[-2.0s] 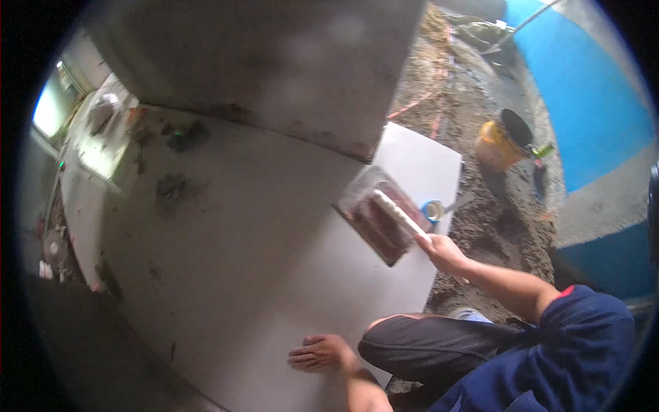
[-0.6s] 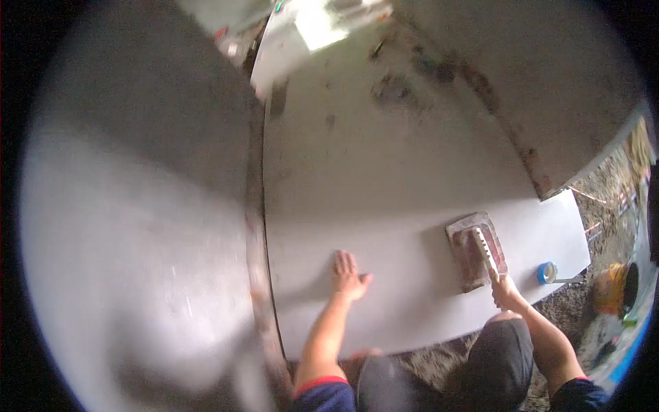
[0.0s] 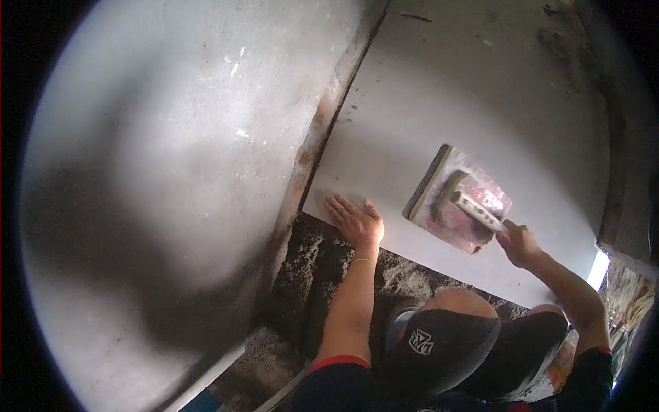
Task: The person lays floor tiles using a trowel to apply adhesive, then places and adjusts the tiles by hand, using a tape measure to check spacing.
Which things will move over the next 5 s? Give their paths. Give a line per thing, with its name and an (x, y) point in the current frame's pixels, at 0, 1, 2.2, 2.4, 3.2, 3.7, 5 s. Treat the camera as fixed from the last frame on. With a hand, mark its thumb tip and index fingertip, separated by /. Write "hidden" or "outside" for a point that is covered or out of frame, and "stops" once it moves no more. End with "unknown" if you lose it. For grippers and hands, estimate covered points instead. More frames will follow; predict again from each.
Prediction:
red rubber tile beater with white handle: (459, 200) (448, 196) (550, 265) (557, 279) (565, 253) (583, 246) (557, 240)
left hand: (366, 200)/(334, 194) (369, 199)/(338, 191) (345, 192)/(325, 185) (355, 189)/(335, 180) (475, 187)/(481, 158) (482, 179)/(485, 147) (486, 174)/(492, 147)
right hand: (498, 233)/(501, 231) (479, 216)/(489, 226) (549, 295)/(532, 305) (549, 303)/(532, 308) (562, 276)/(546, 285) (577, 270)/(561, 271) (552, 263)/(532, 271)

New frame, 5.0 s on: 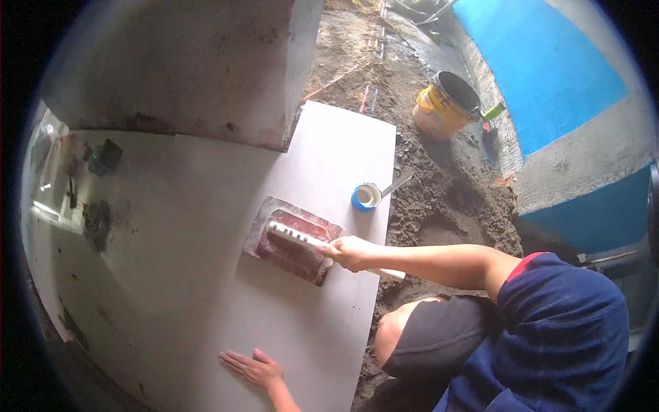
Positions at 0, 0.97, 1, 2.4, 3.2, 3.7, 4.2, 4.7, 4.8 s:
red rubber tile beater with white handle: (295, 240) (296, 243) (296, 243) (360, 158) (341, 166) (359, 168) (333, 180) (337, 238) (324, 241)
blue cup-shaped height gauge with ruler: (367, 196) (320, 180) (304, 181) (218, 303) stops
right hand: (324, 248)/(339, 260) (335, 193)/(330, 184) (319, 201)/(311, 193) (380, 165)/(384, 186) (371, 171)/(378, 195) (377, 169)/(378, 187) (369, 193)/(377, 217) (369, 241)/(387, 248) (363, 249)/(379, 251)

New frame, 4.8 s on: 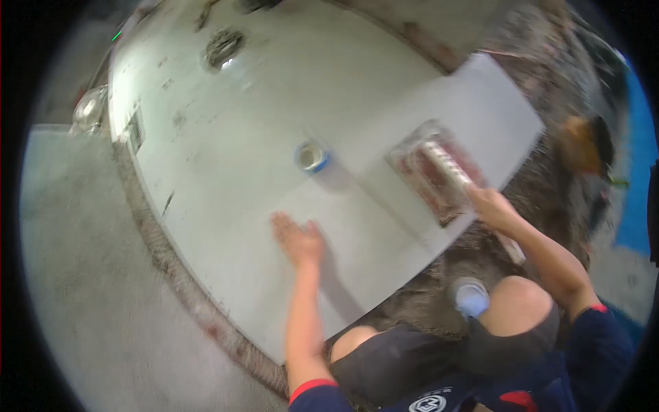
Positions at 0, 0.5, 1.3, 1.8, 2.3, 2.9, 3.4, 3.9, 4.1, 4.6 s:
red rubber tile beater with white handle: (438, 171) (376, 223) (278, 245) (224, 229) (210, 209) (252, 175) (247, 190) (431, 179) (430, 81) (381, 70)
left hand: (311, 227)/(280, 218) (303, 321)/(288, 336) (288, 310)/(271, 324) (274, 293)/(253, 306) (269, 291)/(248, 301) (265, 289)/(243, 298) (259, 291)/(240, 298) (276, 251)/(249, 252) (281, 201)/(252, 200) (280, 178)/(249, 176)
right hand: (469, 198)/(477, 212) (414, 238)/(426, 240) (288, 251)/(315, 245) (208, 238)/(231, 223) (214, 212)/(243, 216) (248, 180)/(273, 187) (262, 201)/(291, 205) (457, 187)/(466, 204) (467, 119)/(468, 148) (395, 77)/(405, 101)

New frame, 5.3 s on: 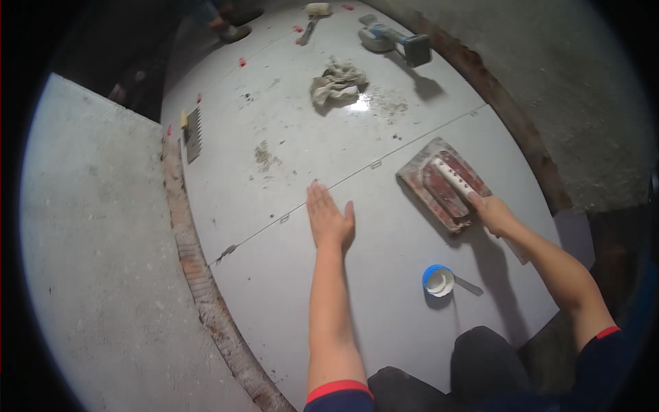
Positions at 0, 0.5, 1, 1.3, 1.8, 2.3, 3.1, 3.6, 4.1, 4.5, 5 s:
red rubber tile beater with white handle: (445, 186) (387, 209) (326, 259) (294, 292) (283, 305) (341, 319) (513, 306) (556, 266) (564, 267) (528, 235) (491, 219)
left hand: (350, 206)/(321, 189) (331, 332)/(301, 333) (330, 338)/(301, 343) (333, 333)/(305, 339) (329, 336)/(303, 338) (314, 341)/(295, 339) (322, 326)/(302, 328) unknown
right hand: (471, 193)/(477, 215) (429, 212)/(447, 219) (346, 256)/(378, 251) (312, 288)/(338, 279) (293, 304)/(323, 304) (381, 341)/(398, 331) (531, 328)/(529, 328) (575, 278)/(564, 296) (573, 291)/(559, 301) (542, 268)/(536, 280) (513, 235)/(513, 231)

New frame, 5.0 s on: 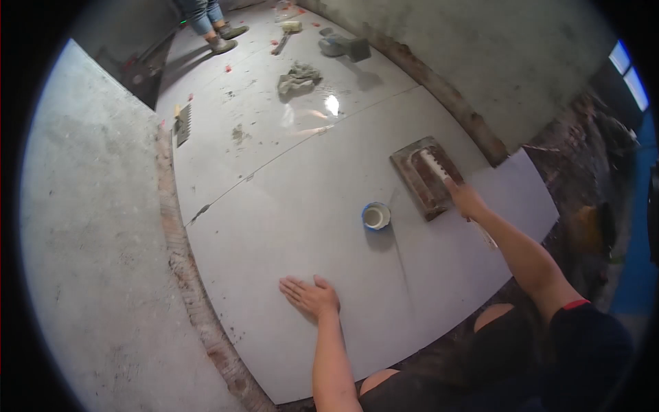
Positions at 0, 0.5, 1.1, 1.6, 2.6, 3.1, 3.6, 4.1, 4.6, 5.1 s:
red rubber tile beater with white handle: (427, 177) (429, 295) (258, 328) (190, 311) (308, 332) (276, 374) (293, 343) (460, 264) (511, 243) (512, 241)
blue cup-shaped height gauge with ruler: (376, 216) (376, 216) (376, 216) (376, 216) (376, 216) (376, 216) (376, 216) (376, 216) (376, 216) (343, 270)
left hand: (317, 278)/(287, 280) (293, 362)/(273, 375) (288, 355)/(265, 370) (286, 348)/(264, 361) (299, 374)/(277, 384) (298, 367)/(277, 377) (301, 369)/(279, 378) (312, 342)/(282, 345) (461, 342)/(460, 326) (377, 328)/(341, 325)
right hand: (449, 185)/(454, 190) (457, 284)/(466, 284) (300, 291)/(332, 295) (234, 272)/(267, 277) (343, 310)/(359, 296) (312, 342)/(336, 330) (332, 315)/(352, 304) (491, 257)/(497, 262) (511, 239)/(523, 234) (351, 280)/(352, 276)

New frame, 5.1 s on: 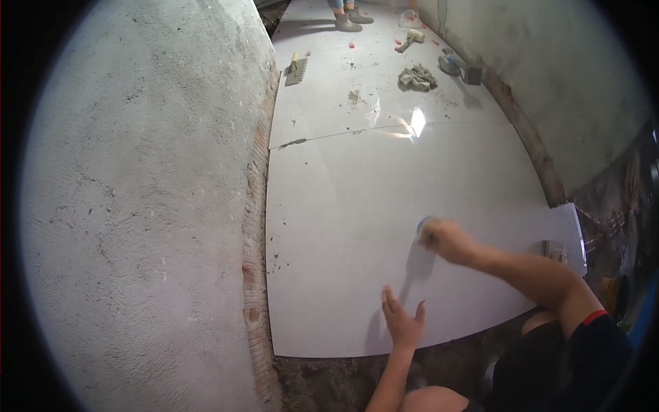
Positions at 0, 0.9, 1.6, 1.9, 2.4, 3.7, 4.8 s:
red rubber tile beater with white handle: (556, 251) (556, 251) (556, 251) (556, 251) (556, 251) (550, 250) (500, 200)
blue cup-shaped height gauge with ruler: (426, 229) (297, 344) (290, 347) (283, 342) (445, 306) (524, 303) (567, 283)
left hand: (427, 302)/(398, 285) (313, 350)/(275, 346) (309, 349)/(275, 352) (302, 340)/(273, 342) (450, 321)/(436, 292) (461, 240)/(464, 212) (455, 235)/(457, 211)
right hand: (429, 241)/(431, 238) (429, 247)/(427, 223) (430, 247)/(424, 224) (423, 257)/(420, 232) (458, 327)/(451, 281) (562, 287)/(563, 290) (574, 280)/(574, 281)

